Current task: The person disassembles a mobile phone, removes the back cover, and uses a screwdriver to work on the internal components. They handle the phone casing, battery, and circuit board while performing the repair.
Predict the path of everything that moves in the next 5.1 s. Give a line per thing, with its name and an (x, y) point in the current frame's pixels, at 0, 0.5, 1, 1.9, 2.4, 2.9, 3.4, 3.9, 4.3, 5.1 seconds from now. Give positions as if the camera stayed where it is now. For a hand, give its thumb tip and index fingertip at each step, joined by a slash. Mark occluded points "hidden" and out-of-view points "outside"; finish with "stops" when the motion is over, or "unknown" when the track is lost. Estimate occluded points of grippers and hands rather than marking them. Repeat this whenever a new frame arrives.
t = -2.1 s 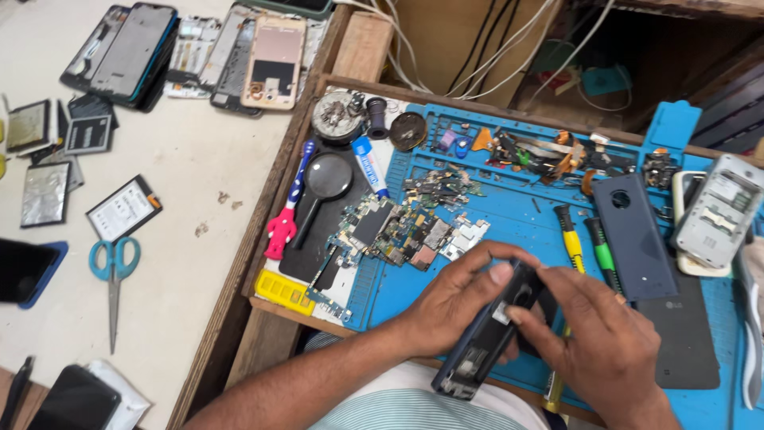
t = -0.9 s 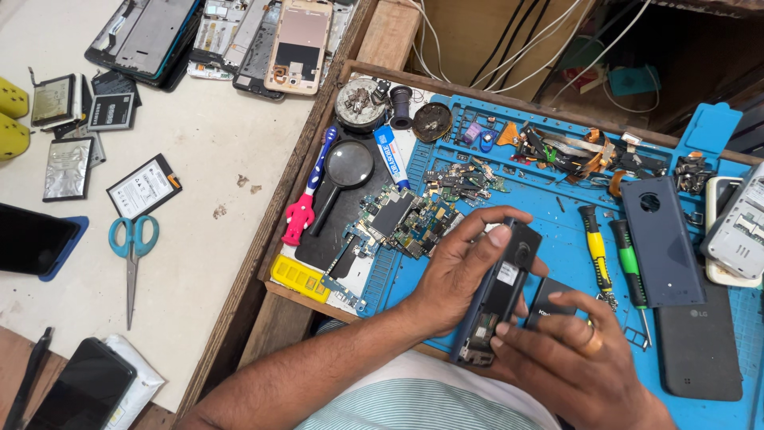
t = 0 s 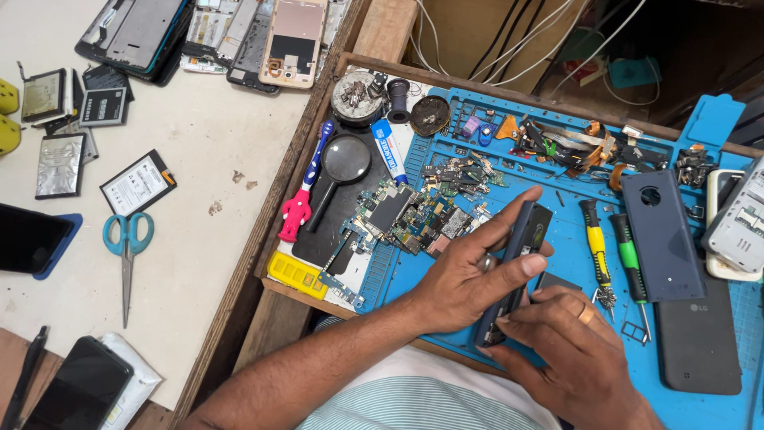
black phone body with LCD and circuit board: (518, 275) (517, 280) hidden hidden (517, 264) (529, 275) (541, 286) (529, 301) (515, 283) (519, 279)
dark blue phone front casing with keypad: (505, 272) (511, 280) (507, 266) (507, 265) (507, 267) (525, 280) (533, 288) (517, 298) hidden hidden
left hand: (535, 266)/(535, 190) (541, 290)/(530, 202) (527, 279)/(504, 183) (515, 264)/(497, 181) (512, 252)/(509, 184) (534, 277)/(538, 205) (541, 312)/(551, 229) (535, 278)/(556, 224) (499, 233)/(545, 222) (513, 238)/(532, 205)
right hand: (489, 350)/(507, 325) (498, 348)/(509, 328) (503, 337)/(520, 320) (505, 338)/(524, 314) (502, 340)/(517, 318) (535, 316)/(537, 283) (542, 316)/(537, 302) (537, 313)/(535, 304) (592, 286)/(599, 268) (552, 305)/(570, 239)

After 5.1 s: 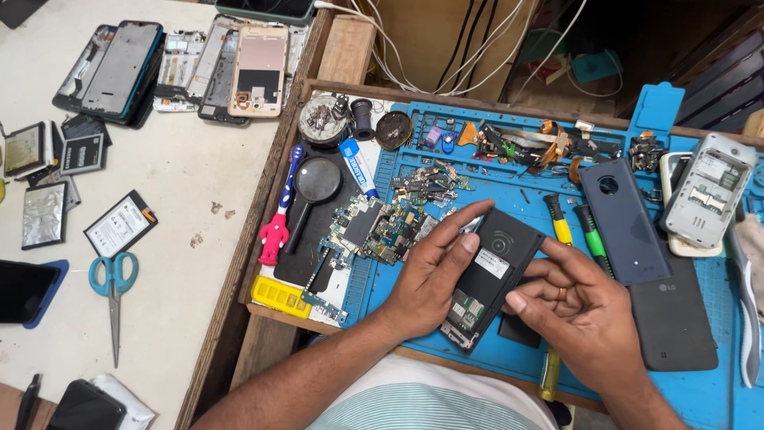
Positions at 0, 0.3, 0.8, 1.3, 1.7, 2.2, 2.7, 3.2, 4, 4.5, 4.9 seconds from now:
black phone body with LCD and circuit board: (487, 279) (489, 271) (494, 275) (495, 275) (497, 287) (497, 283) (501, 288) (500, 304) (486, 294) (492, 277) (446, 241)
dark blue phone front casing with keypad: hidden hidden hidden hidden hidden hidden hidden (531, 282) (538, 296) (522, 285) (550, 283)
left hand: (473, 241)/(491, 207) (470, 243)/(480, 204) (478, 249)/(486, 214) (479, 244)/(490, 202) (498, 269)/(500, 214) (523, 332)/(512, 218) (514, 330)/(500, 220) (479, 332)/(532, 245) (472, 335)/(505, 251) (496, 301)/(513, 229) (425, 212)/(480, 199)
right hand: (522, 301)/(534, 236) (510, 304)/(518, 240) (506, 310)/(518, 247) (514, 310)/(539, 224) (532, 290)/(542, 238) (546, 288)/(548, 257) (550, 295)/(551, 265) (538, 327)/(540, 274) (538, 297)/(528, 260) (528, 304)/(541, 227) (582, 288)/(608, 217)

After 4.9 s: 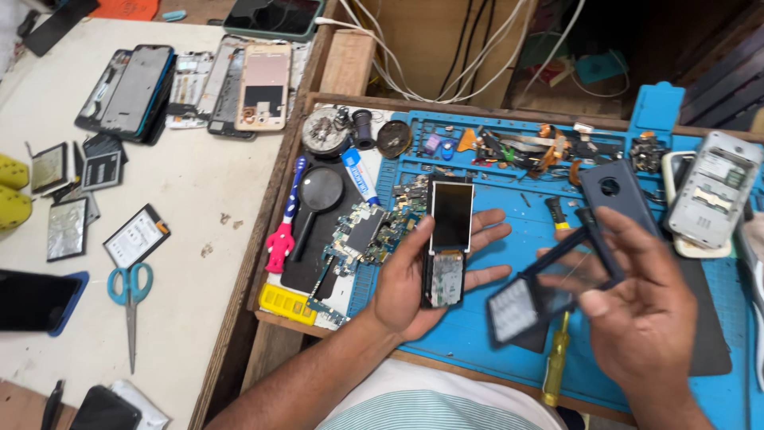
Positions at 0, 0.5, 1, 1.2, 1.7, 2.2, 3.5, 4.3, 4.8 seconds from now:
black phone body with LCD and circuit board: (448, 244) (440, 233) (449, 235) (448, 232) (444, 233) (471, 252) (488, 271) (458, 240) (482, 248)
dark blue phone front casing with keypad: (552, 283) (592, 285) (550, 297) (513, 291) (514, 288) (510, 282) stops
left hand: (426, 215)/(481, 201) (406, 202)/(470, 195) (411, 203)/(477, 202) (410, 202)/(475, 202) (403, 204)/(469, 199) (443, 223)/(496, 225) (478, 256)/(516, 230) (421, 205)/(484, 203) (450, 218)/(503, 236)
right hand: (583, 287)/(608, 217) (654, 234)/(598, 201) (565, 276)/(584, 215) (556, 281)/(568, 232) (532, 354)/(533, 322) (528, 308)/(537, 262) (507, 299)/(549, 256) (477, 324)/(473, 321) (517, 273)/(528, 257)

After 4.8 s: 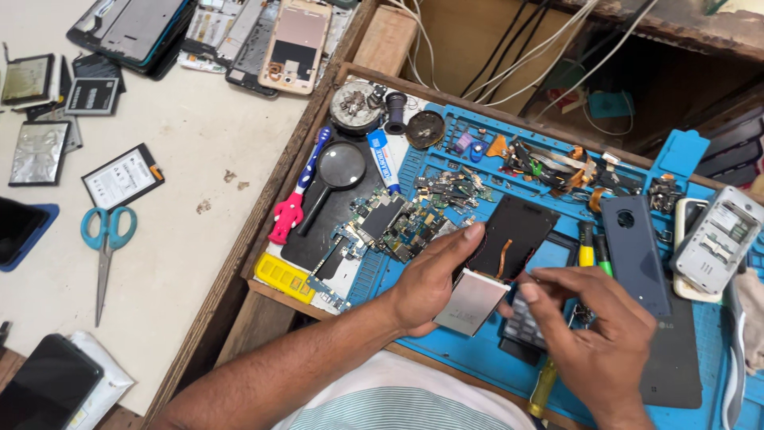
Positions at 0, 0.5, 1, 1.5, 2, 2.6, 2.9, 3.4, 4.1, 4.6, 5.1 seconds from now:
black phone body with LCD and circuit board: (499, 257) (514, 268) (507, 266) (503, 266) (507, 265) (520, 284) (540, 290) (546, 297) (467, 255) (470, 301) (472, 319)
dark blue phone front casing with keypad: (540, 293) (540, 293) (540, 293) (540, 293) (540, 293) (540, 293) (540, 293) (540, 293) (546, 294) (543, 303) (635, 297)
left hand: (475, 222)/(520, 248) (493, 245)/(536, 236) (482, 232)/(525, 241) (483, 227)/(527, 248) (486, 230)/(527, 250) (507, 257)/(542, 268) (518, 298)/(544, 273) (538, 344)/(543, 267) (451, 247)/(480, 243) (448, 336)/(475, 270) (454, 337)/(484, 285)
right hand: (531, 287)/(544, 273) (530, 282)/(543, 278) (539, 283)/(545, 278) (539, 283)/(542, 273) (539, 283)/(543, 276) (569, 284)/(586, 261) (596, 295)/(601, 263) (587, 293)/(591, 257) (518, 352)/(542, 261) (529, 368)/(525, 305) (617, 372)/(621, 337)

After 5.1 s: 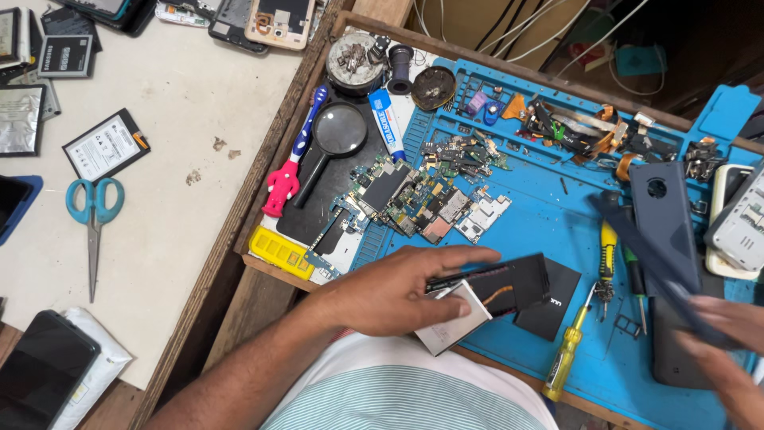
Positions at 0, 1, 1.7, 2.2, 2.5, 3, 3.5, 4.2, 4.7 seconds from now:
black phone body with LCD and circuit board: (483, 296) (488, 320) (494, 300) (488, 303) (508, 296) (498, 302) stops
dark blue phone front casing with keypad: (659, 272) (757, 320) (722, 325) stops
left hand: (464, 315)/(497, 259) (445, 337)/(488, 280) (466, 300)/(481, 280) (470, 322)/(524, 279) (509, 309)/(581, 251) (435, 318)/(472, 271) (441, 327)/(458, 275) (446, 336)/(478, 260) (492, 320)/(511, 256)
right hand: (632, 348)/(639, 313) (709, 391)/(737, 369) (543, 375)/(557, 349) (523, 351)/(535, 311) (522, 322)/(536, 275) (551, 317)/(568, 272) (565, 302)/(584, 265) (565, 301)/(584, 274) (532, 310)/(551, 265)

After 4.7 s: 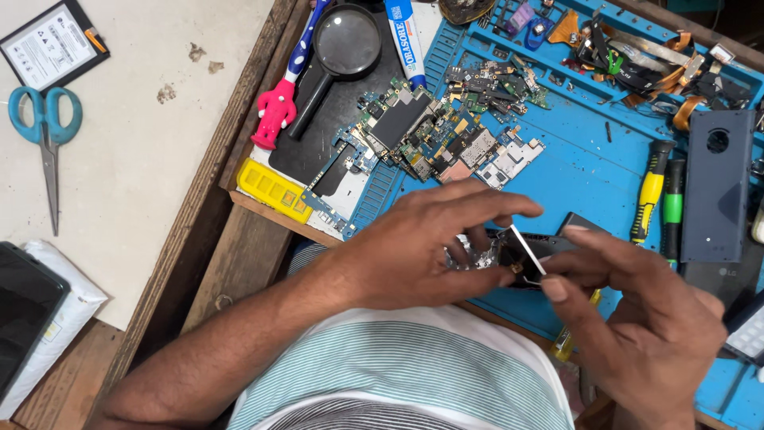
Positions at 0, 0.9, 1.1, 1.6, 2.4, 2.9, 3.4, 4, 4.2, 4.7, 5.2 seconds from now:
black phone body with LCD and circuit board: (513, 257) (512, 259) (511, 257) (517, 252) (510, 223) (522, 229) (546, 238) (543, 246) (540, 228) (468, 140) (479, 152)
black Karbonn battery: (580, 229) (580, 229) (580, 229) (580, 229) (580, 229) (619, 238) (626, 238) stops
translucent yellow screwdriver: (568, 334) (568, 334) (568, 334) (573, 316) (606, 351) (587, 297) outside (701, 244) (697, 246) (736, 246) (704, 242)
left hand: (507, 283)/(539, 212) (476, 200)/(492, 203) (486, 247)/(486, 211) (490, 295)/(504, 237) (497, 262)/(506, 197) (502, 273)/(515, 215) (515, 278)/(538, 223) (518, 288)/(537, 232) (524, 273)/(538, 212) (470, 116)/(497, 108) (473, 110)/(517, 129)
right hand: (553, 273)/(581, 224) (651, 246)/(661, 224) (644, 246)/(659, 220) (597, 343)/(586, 316) (584, 344)/(586, 323) (589, 320)/(596, 291) outside (703, 261)/outside (698, 256)/outside (731, 255)/outside (698, 249)/(748, 225)

